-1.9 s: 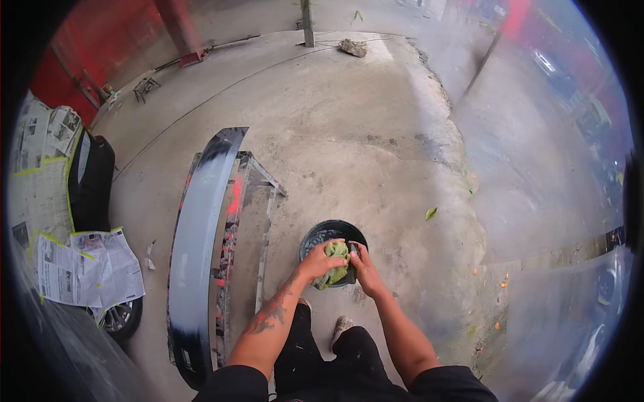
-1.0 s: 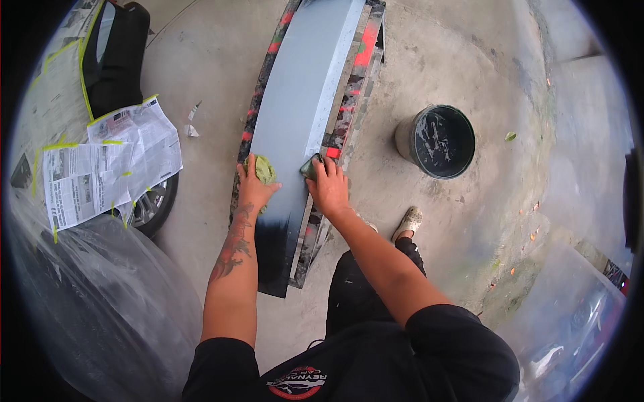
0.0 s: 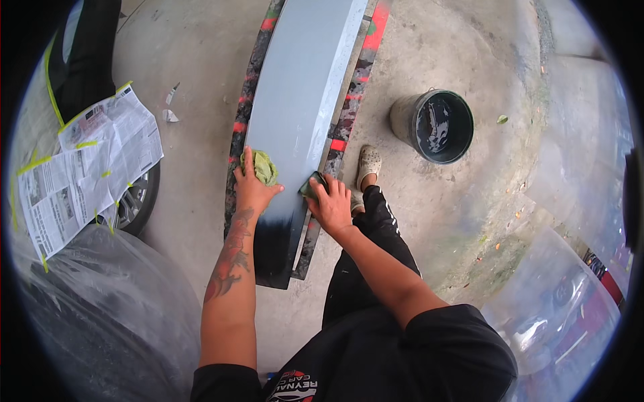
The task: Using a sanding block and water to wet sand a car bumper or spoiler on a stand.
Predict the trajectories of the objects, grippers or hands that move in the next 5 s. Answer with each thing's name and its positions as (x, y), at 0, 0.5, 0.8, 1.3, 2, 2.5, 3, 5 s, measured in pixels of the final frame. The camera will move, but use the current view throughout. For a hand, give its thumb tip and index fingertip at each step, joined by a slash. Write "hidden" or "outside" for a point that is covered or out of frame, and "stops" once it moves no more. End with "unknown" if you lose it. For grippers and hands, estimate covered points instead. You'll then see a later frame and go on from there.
green cloth: (263, 168) (259, 170) (261, 170) (262, 164) (254, 154) (248, 145) (255, 166) (253, 170)
dark sanding block: (312, 186) (318, 148) (320, 137) (316, 158) (321, 150) (293, 228) (291, 222) (308, 180)
left hand: (279, 186)/(243, 142) (275, 186)/(241, 142) (276, 186)/(242, 141) (277, 181)/(241, 137) (272, 168)/(249, 130) (267, 155)/(241, 124) (269, 173)/(245, 156) (271, 175)/(248, 154)
right hand: (312, 190)/(312, 167) (318, 155)/(322, 132) (318, 151)/(322, 128) (320, 167)/(317, 146) (321, 158)/(314, 146) (306, 223)/(293, 221) (295, 222)/(291, 213) (309, 185)/(311, 175)

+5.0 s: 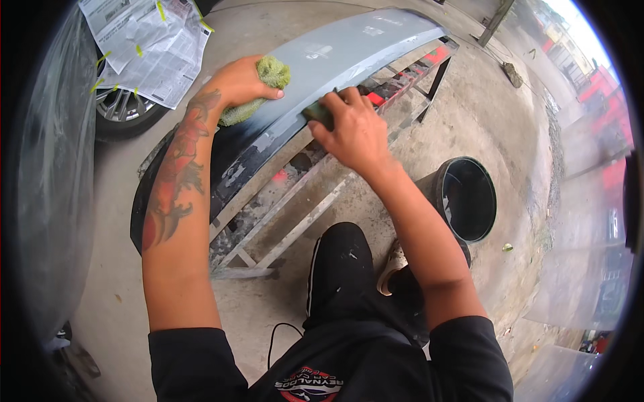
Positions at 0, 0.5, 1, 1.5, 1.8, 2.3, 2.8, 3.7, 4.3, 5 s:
green cloth: (266, 78) (268, 77) (268, 78) (269, 76) (267, 77) (267, 77) (262, 79) (244, 89) (249, 90) (250, 89)
dark sanding block: (319, 112) (332, 96) (309, 96) (326, 107) (314, 119) (355, 89) (355, 83) (379, 62) (384, 57) (386, 59)
left hand: (279, 92)/(274, 66) (278, 91)/(271, 66) (276, 92)/(271, 68) (281, 91)/(274, 66) (278, 92)/(273, 69) (278, 91)/(272, 66) (275, 92)/(270, 67) (259, 101)/(247, 82) (271, 115)/(248, 72) (273, 116)/(254, 74)
right hand: (315, 122)/(328, 105) (317, 107)/(333, 96) (302, 118)/(305, 97) (323, 123)/(322, 102) (308, 138)/(303, 117) (345, 100)/(351, 83) (353, 93)/(358, 78) (371, 71)/(376, 60) (378, 65)/(383, 56) (382, 66)/(386, 54)

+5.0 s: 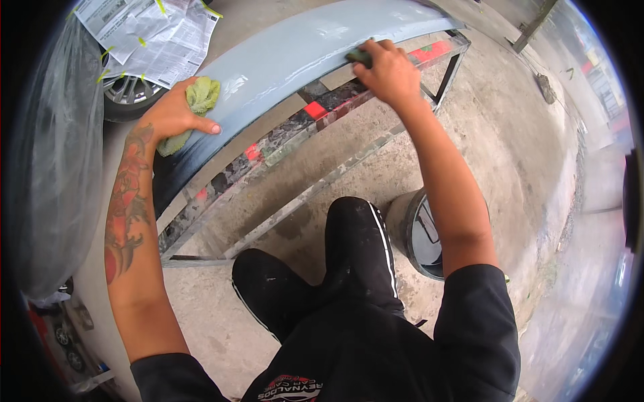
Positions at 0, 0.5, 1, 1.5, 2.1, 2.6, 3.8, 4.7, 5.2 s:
dark sanding block: (359, 56) (343, 67) (354, 59) (370, 49) (261, 103) (317, 72) (356, 58) (288, 97) (273, 102)
right hand: (352, 66)/(360, 51) (332, 76)/(344, 60) (338, 72)/(350, 60) (354, 56)/(365, 43) (274, 110)/(271, 93) (316, 83)/(320, 63) (346, 71)/(352, 52) (277, 113)/(287, 98) (271, 114)/(281, 98)

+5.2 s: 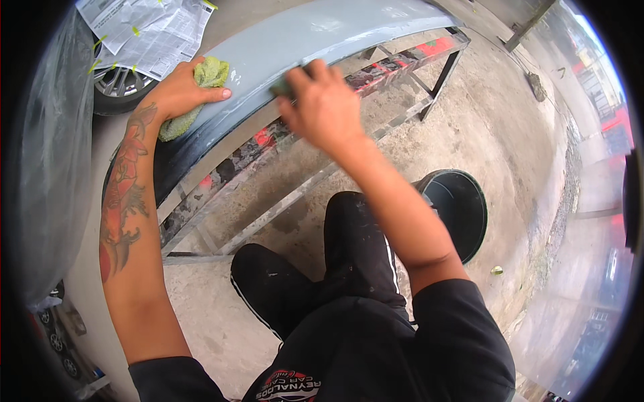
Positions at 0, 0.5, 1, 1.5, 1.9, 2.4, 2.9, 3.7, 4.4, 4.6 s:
green cloth: (207, 77) (210, 78) (210, 78) (213, 76) (221, 73) (220, 73) (214, 75) (212, 81) stops
dark sanding block: (285, 86) (381, 51) (353, 59) (340, 57) (196, 161) (226, 131) (187, 165) (310, 74) (368, 46) (375, 45)
left hand: (227, 94)/(200, 58) (229, 91)/(211, 59) (230, 92)/(206, 56) (233, 92)/(210, 58) (237, 86)/(214, 55) (237, 81)/(220, 62) (232, 82)/(223, 67) (233, 107)/(208, 58) (218, 118)/(206, 63) (224, 116)/(212, 60)
right hand: (282, 99)/(293, 83) (375, 65)/(365, 41) (346, 74)/(343, 46) (329, 69)/(335, 50) (211, 169)/(205, 153) (235, 142)/(234, 124) (200, 177)/(191, 162) (316, 74)/(330, 60) (363, 55)/(370, 40) (365, 56)/(371, 41)

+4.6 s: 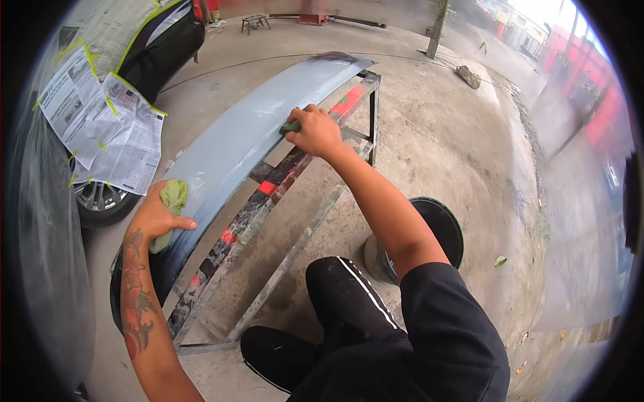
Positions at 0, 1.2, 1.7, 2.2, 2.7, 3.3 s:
green cloth: (173, 200) (172, 200) (167, 206) (179, 206) (254, 126) (256, 130)
dark sanding block: (291, 127) (422, 180) (427, 218) (431, 251) (271, 158) (313, 125)
left hand: (192, 226)/(170, 180) (192, 222)/(167, 182) (190, 228)/(172, 186) (186, 208)/(180, 191) (260, 138)/(258, 105) (257, 157)/(258, 112)
right hand: (286, 139)/(287, 124) (420, 173)/(422, 166) (399, 275)/(401, 271) (419, 250)/(421, 253) (270, 169)/(279, 146) (309, 135)/(317, 119)

